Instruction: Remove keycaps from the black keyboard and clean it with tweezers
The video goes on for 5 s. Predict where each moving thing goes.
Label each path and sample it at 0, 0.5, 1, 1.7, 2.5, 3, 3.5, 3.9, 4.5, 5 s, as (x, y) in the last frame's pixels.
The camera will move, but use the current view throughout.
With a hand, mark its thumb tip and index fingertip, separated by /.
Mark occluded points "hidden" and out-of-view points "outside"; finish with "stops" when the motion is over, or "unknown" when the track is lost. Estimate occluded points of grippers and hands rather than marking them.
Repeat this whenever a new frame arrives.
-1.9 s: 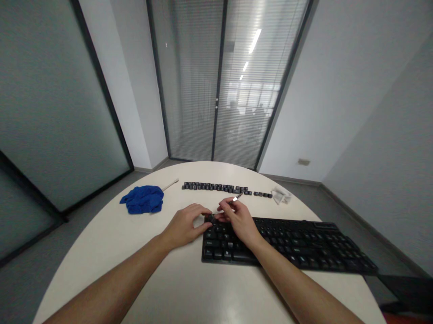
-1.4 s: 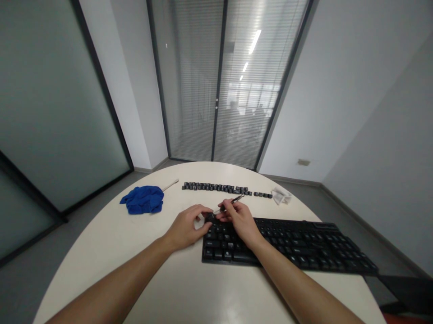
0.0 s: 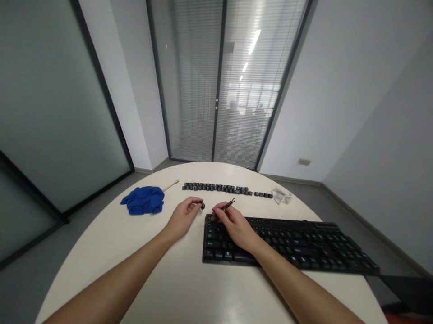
black keycap: (202, 206) (194, 206) (187, 199) (183, 192) stops
left hand: (201, 205)/(202, 201) (190, 205)/(193, 202) (182, 200)/(185, 199) (181, 194)/(182, 189) (181, 196)/(178, 187) (209, 220)/(213, 215) (210, 219)/(215, 218) (211, 219)/(215, 219) (211, 220)/(217, 218) (212, 219)/(218, 215)
right hand: (217, 209)/(214, 212) (217, 208)/(214, 213) (218, 209)/(213, 213) (217, 209)/(214, 216) (223, 204)/(217, 210) (225, 205)/(224, 216) (221, 213)/(221, 220) (221, 215)/(220, 220) (220, 215)/(216, 213) (218, 218)/(211, 212)

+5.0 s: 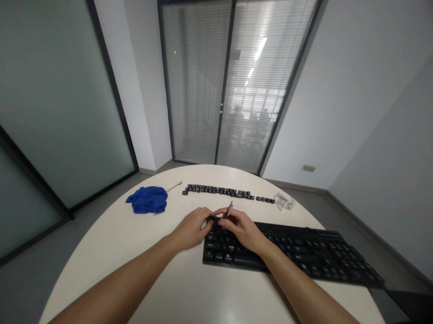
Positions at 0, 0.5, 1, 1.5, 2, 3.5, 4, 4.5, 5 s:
left hand: (213, 221)/(219, 217) (213, 221)/(220, 217) (213, 222)/(218, 218) (213, 222)/(218, 218) (213, 221)/(217, 221) (216, 226)/(222, 223) (214, 224)/(221, 223) (212, 224)/(217, 224) (215, 231)/(219, 227)
right hand: (219, 220)/(213, 214) (219, 220)/(213, 213) (218, 221)/(212, 215) (217, 221)/(212, 215) (220, 216)/(215, 214) (223, 225)/(221, 227) (222, 224)/(220, 228) (220, 222)/(218, 223) (222, 220)/(222, 224)

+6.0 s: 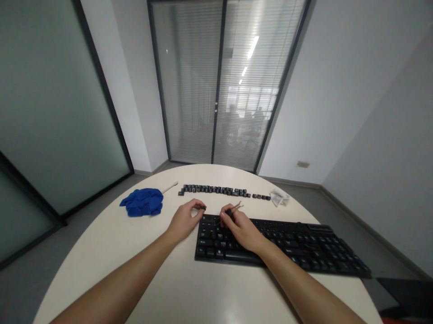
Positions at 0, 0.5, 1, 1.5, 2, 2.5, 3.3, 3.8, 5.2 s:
wire keycap puller with black handle: (229, 212) (229, 212) (229, 213) (229, 214) (229, 215) (229, 215) (233, 210) (229, 211) (224, 220)
black keycap: (204, 208) (196, 207) (194, 205) (192, 204) (187, 195) stops
left hand: (203, 210)/(205, 208) (195, 207)/(198, 204) (192, 205)/(193, 200) (193, 205)/(194, 205) (187, 195)/(190, 194) (185, 195)/(189, 191) (210, 220)/(215, 222) stops
right hand: (222, 213)/(222, 218) (222, 213)/(221, 218) (222, 213)/(222, 219) (221, 214)/(220, 219) (221, 215)/(221, 221) (221, 216)/(220, 220) (225, 208)/(225, 218) (221, 214)/(222, 220) (214, 229)/(216, 228)

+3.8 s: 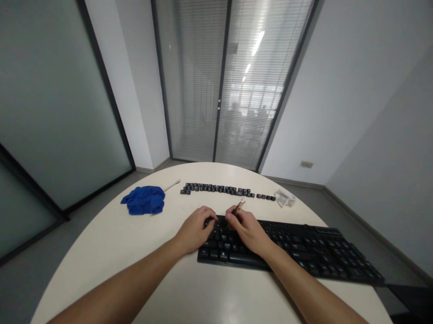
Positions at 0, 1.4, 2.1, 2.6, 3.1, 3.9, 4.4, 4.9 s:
wire keycap puller with black handle: (234, 212) (229, 221) (228, 217) (234, 214) (237, 213) (238, 212) stops
left hand: (214, 221)/(219, 222) (214, 222)/(218, 223) (215, 221)/(219, 222) (219, 224)/(223, 224) (219, 224)/(224, 224) (222, 230)/(223, 225) (224, 231)/(229, 227) (225, 230)/(228, 228)
right hand: (226, 214)/(226, 221) (219, 230)/(220, 229) (219, 224)/(216, 221) (224, 215)/(224, 224) (227, 211)/(227, 221) (227, 210)/(226, 216) (228, 210)/(226, 209) (228, 210)/(226, 205)

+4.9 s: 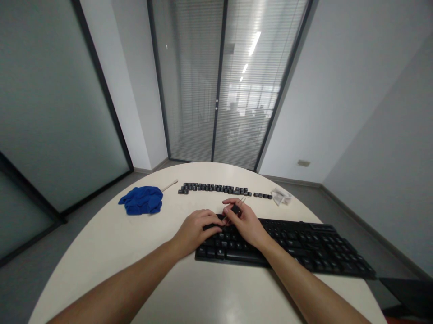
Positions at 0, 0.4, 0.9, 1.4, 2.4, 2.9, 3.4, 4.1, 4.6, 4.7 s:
black keycap: (223, 222) (220, 219) (217, 217) (216, 217) (216, 213) (215, 213) (212, 213) (202, 206) (197, 207) (196, 206)
left hand: (221, 229)/(225, 226) (219, 225)/(222, 217) (219, 221)/(221, 217) (218, 221)/(219, 217) (214, 216)/(219, 211) (214, 216)/(218, 211) (215, 217)/(218, 211) (201, 207)/(204, 205) (195, 208)/(199, 206) (194, 207)/(197, 207)
right hand: (224, 209)/(223, 204) (223, 211)/(222, 208) (223, 213)/(220, 218) (224, 211)/(220, 216) stops

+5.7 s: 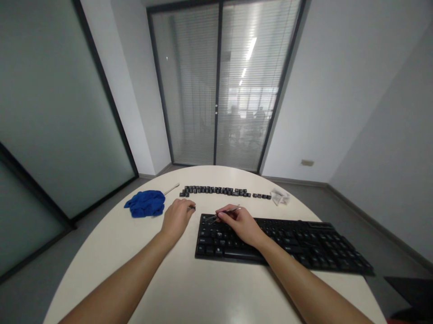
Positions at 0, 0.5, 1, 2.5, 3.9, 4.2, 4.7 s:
wire keycap puller with black handle: (229, 213) (229, 213) (229, 213) (238, 209) (234, 213) (234, 213) (228, 214)
black keycap: (193, 206) (194, 204) (192, 194) stops
left hand: (193, 209)/(196, 208) (195, 207)/(197, 207) (193, 197)/(195, 197) (210, 216)/(214, 215) stops
right hand: (218, 214)/(217, 215) (218, 214)/(216, 215) (219, 214)/(216, 215) (234, 201)/(233, 211) (222, 213)/(228, 220) (222, 213)/(228, 220) (221, 215)/(222, 222)

